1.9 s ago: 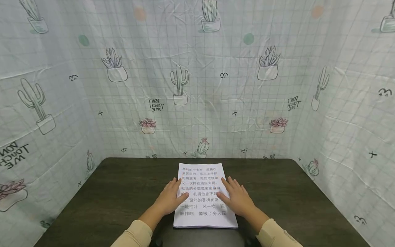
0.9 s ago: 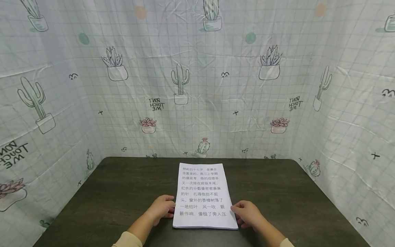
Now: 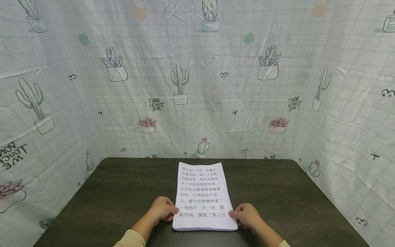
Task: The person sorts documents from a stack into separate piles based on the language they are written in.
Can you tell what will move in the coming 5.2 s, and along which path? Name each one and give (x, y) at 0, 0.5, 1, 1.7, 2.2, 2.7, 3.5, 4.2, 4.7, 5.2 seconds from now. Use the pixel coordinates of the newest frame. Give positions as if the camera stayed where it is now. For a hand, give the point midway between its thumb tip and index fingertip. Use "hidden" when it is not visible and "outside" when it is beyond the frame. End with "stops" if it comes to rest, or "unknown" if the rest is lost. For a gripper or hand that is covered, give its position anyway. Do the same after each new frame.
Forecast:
white sheet with Chinese text: (202, 193) (203, 188) (203, 185) (191, 173) (171, 170) (153, 172) (139, 178) (140, 187) stops
left hand: (184, 210) (185, 207) (184, 202) (174, 190) (152, 187) (133, 188) (117, 192) stops
right hand: (239, 215) (240, 212) (239, 207) (227, 190) (207, 188) (189, 188) (171, 195) (168, 202) (167, 202) (170, 198)

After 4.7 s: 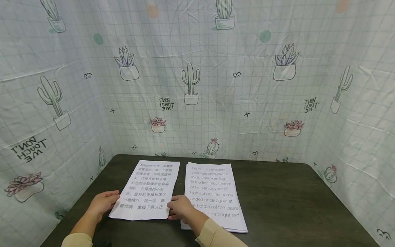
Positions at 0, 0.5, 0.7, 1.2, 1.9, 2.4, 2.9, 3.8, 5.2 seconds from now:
white sheet with English text: (212, 194) (212, 194) (212, 194) (212, 194) (212, 194) (212, 194) (212, 194) (211, 194) (212, 183)
left hand: (128, 193) (127, 191) (128, 189) (151, 187) (175, 188) (185, 189) (189, 192) (192, 200) (194, 194)
right hand: (176, 201) (178, 198) (180, 195) (199, 192) (217, 190) (234, 190) (248, 193) (246, 204) (245, 203)

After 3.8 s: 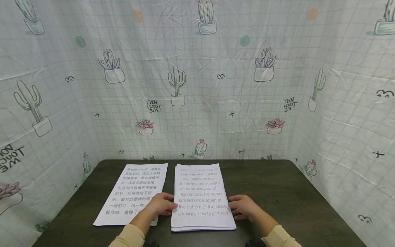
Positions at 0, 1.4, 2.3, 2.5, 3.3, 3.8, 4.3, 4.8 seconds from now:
white sheet with English text: (200, 193) (201, 183) (220, 177) (228, 178) (250, 181) (259, 188) (261, 192) (262, 193)
left hand: (182, 201) (183, 195) (201, 189) (209, 189) (232, 193) (244, 199) (248, 201) (249, 200)
right hand: (235, 201) (233, 200) (254, 193) (262, 193) (287, 195) (300, 200) (303, 203) (307, 204)

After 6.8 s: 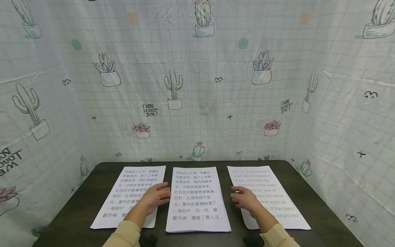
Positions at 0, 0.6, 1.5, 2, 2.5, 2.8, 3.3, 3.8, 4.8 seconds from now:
white sheet with Chinese text: (196, 196) (196, 196) (197, 197) (198, 194) (199, 187) (196, 183) (176, 180) (162, 181) (137, 187)
left hand: (176, 187) (175, 197) (178, 206) (180, 202) (182, 196) (178, 196) (156, 193) (142, 194) (116, 199)
right hand: (238, 191) (232, 197) (230, 203) (231, 203) (233, 200) (230, 196) (210, 193) (195, 192) (170, 198)

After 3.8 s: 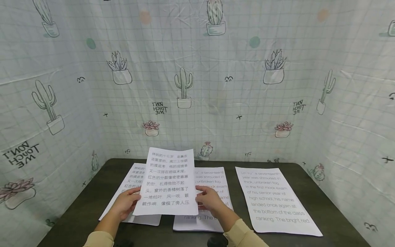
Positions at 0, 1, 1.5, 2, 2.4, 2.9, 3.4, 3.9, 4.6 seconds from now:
white sheet with Chinese text: (169, 180) (145, 184) (144, 190) stops
left hand: (149, 191) (125, 195) (122, 198) (121, 196) (122, 192) (139, 189) (159, 188) (174, 190) (186, 193)
right hand: (202, 192) (177, 197) (174, 199) (175, 199) (180, 196) (193, 191) (207, 189) (220, 190) (237, 196)

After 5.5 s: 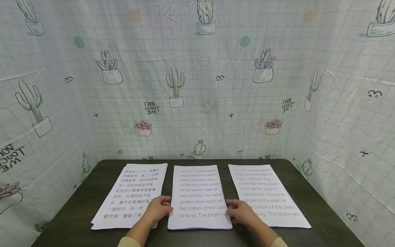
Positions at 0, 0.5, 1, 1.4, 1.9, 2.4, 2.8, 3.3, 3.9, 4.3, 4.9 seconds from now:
white sheet with English text: (197, 195) (197, 195) (198, 195) (198, 193) (199, 192) (201, 183) (212, 178) (232, 178) (247, 181) (256, 185) (261, 190)
left hand: (178, 202) (178, 204) (178, 205) (178, 205) (179, 203) (182, 197) (192, 193) (211, 192) (229, 195) (238, 199) (246, 204)
right hand: (233, 206) (231, 208) (232, 208) (232, 208) (232, 208) (235, 203) (246, 196) (268, 196) (287, 197) (297, 200) (303, 204)

